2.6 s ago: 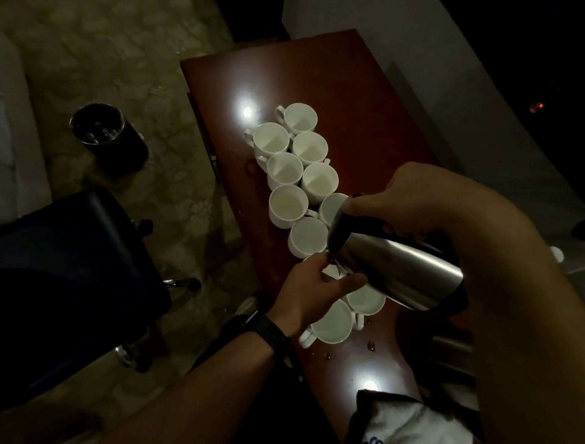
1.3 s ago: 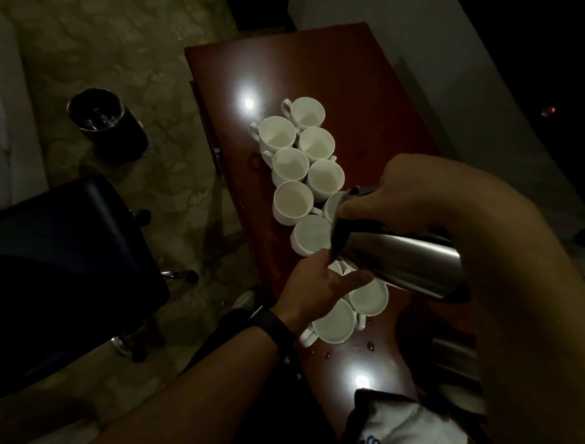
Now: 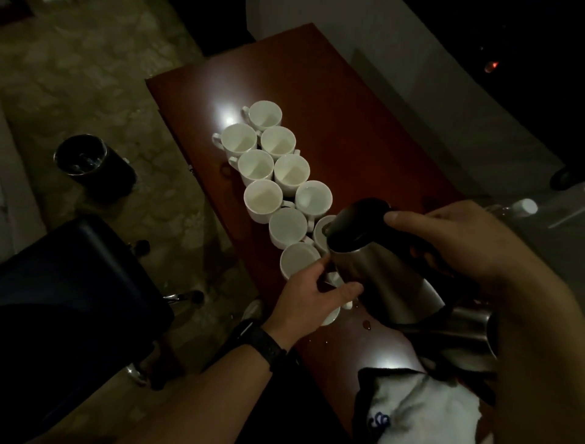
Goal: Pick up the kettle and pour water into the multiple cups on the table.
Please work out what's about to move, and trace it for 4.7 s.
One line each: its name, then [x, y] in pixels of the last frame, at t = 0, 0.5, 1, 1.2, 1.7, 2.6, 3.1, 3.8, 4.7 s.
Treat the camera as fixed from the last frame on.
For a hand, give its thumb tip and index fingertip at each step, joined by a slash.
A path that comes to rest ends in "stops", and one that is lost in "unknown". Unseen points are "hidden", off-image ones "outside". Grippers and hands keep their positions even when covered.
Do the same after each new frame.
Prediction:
steel kettle with black lid and handle: [384, 265] [387, 290] [383, 289] [390, 283] [388, 269] [373, 264] [370, 267] [370, 264] [376, 267]
left hand: [359, 282]/[357, 262] [366, 301]/[356, 285] [357, 295]/[357, 293] [361, 290]/[354, 285] [355, 275]/[353, 271] [351, 279]/[354, 276] [341, 282]/[352, 276] [340, 279]/[353, 277] [349, 282]/[359, 275]
right hand: [382, 213]/[417, 263] [355, 239]/[387, 277] [330, 245]/[379, 271] [330, 248]/[375, 262] [312, 238]/[355, 243] [286, 260]/[335, 247] [289, 256]/[327, 244] [291, 257]/[328, 242] [289, 263]/[331, 243]

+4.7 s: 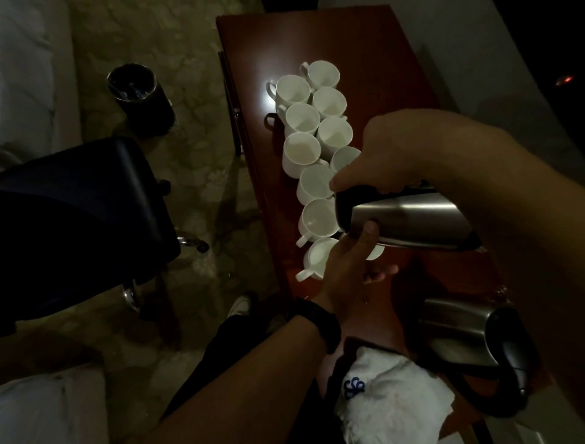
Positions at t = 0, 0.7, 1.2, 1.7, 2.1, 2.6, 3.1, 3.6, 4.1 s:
steel kettle with black lid and handle: [405, 217] [398, 217] [391, 247] [400, 252] [408, 282] [431, 353] [434, 338] [416, 330] [405, 328]
left hand: [375, 227]/[380, 234] [365, 220]/[360, 215] [388, 246]/[365, 210] [394, 264]/[383, 204] [392, 295]/[406, 226] [424, 343]/[450, 296] [459, 289]/[450, 291] [424, 293]/[434, 291] [411, 293]/[425, 289]
right hand: [327, 186]/[369, 183] [348, 165]/[392, 194] [436, 207]/[427, 255] [468, 256]/[437, 300] [458, 325]/[408, 340] [398, 389]/[399, 392] [392, 355]/[405, 352] [376, 343]/[394, 342] [369, 339]/[383, 335]

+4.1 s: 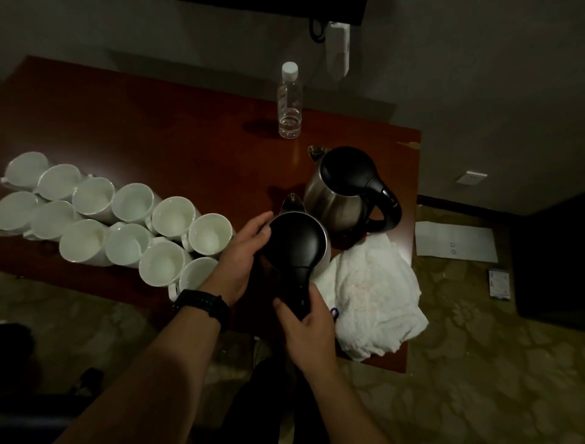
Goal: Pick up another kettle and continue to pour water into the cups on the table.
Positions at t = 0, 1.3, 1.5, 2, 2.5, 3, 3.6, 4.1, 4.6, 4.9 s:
steel kettle with black lid and handle: [346, 189] [346, 189] [345, 185] [340, 187] [344, 183] [345, 178] [343, 180] [341, 158] [318, 75] [267, 42]
left hand: [267, 228]/[274, 213] [300, 172]/[307, 153] [296, 164]/[303, 148] [308, 184]/[318, 159] [324, 178]/[332, 164] [331, 174]/[339, 161] [335, 172]/[336, 164] [333, 145]/[335, 135] [309, 15]/[318, 34] outside
right hand: [277, 296]/[282, 279] [356, 209]/[359, 216] [371, 204]/[379, 216] [362, 207]/[379, 203] [368, 191]/[383, 216] [374, 174]/[376, 209] [369, 176]/[371, 211] [376, 149]/[373, 200] [361, 36]/[361, 124] outside/[320, 81]

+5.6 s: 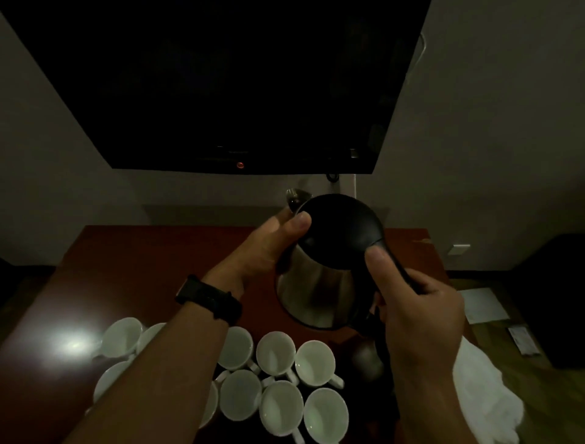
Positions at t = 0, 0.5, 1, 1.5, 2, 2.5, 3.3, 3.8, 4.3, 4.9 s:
steel kettle with black lid and handle: [331, 259] [288, 317] [183, 369] [64, 434] outside outside [117, 442] [193, 403] [213, 385] [218, 378]
left hand: [317, 222]/[325, 217] [267, 277]/[282, 251] [147, 326]/[221, 284] [20, 395]/[157, 340] outside/[136, 392] [48, 431]/[133, 391] outside/[136, 374] outside/[184, 360] [222, 430]/[199, 352] [224, 414]/[202, 349]
right hand: [375, 259]/[365, 283] [328, 345]/[330, 355] [191, 414]/[213, 422] outside outside outside outside [216, 421]/outside [229, 381]/[260, 403] [222, 369]/[261, 380]

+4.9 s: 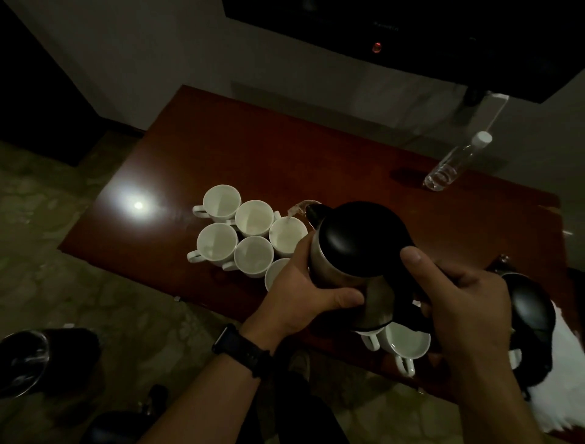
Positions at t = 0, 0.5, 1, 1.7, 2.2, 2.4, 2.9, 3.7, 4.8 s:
steel kettle with black lid and handle: [361, 263] [362, 269] [356, 271] [364, 270] [367, 266] [368, 268] [365, 273] stops
left hand: [357, 297]/[331, 232] [357, 304]/[332, 239] [360, 303]/[329, 240] [363, 300]/[335, 243] [368, 294]/[336, 239] [369, 298]/[338, 239] [367, 302]/[337, 242] [365, 309]/[335, 240] [358, 309]/[337, 245]
right hand: [410, 252]/[405, 280] [413, 258]/[406, 285] [405, 257]/[404, 296] [410, 255]/[413, 297] [420, 250]/[415, 293] [416, 252]/[413, 291] [413, 260]/[413, 298] stops

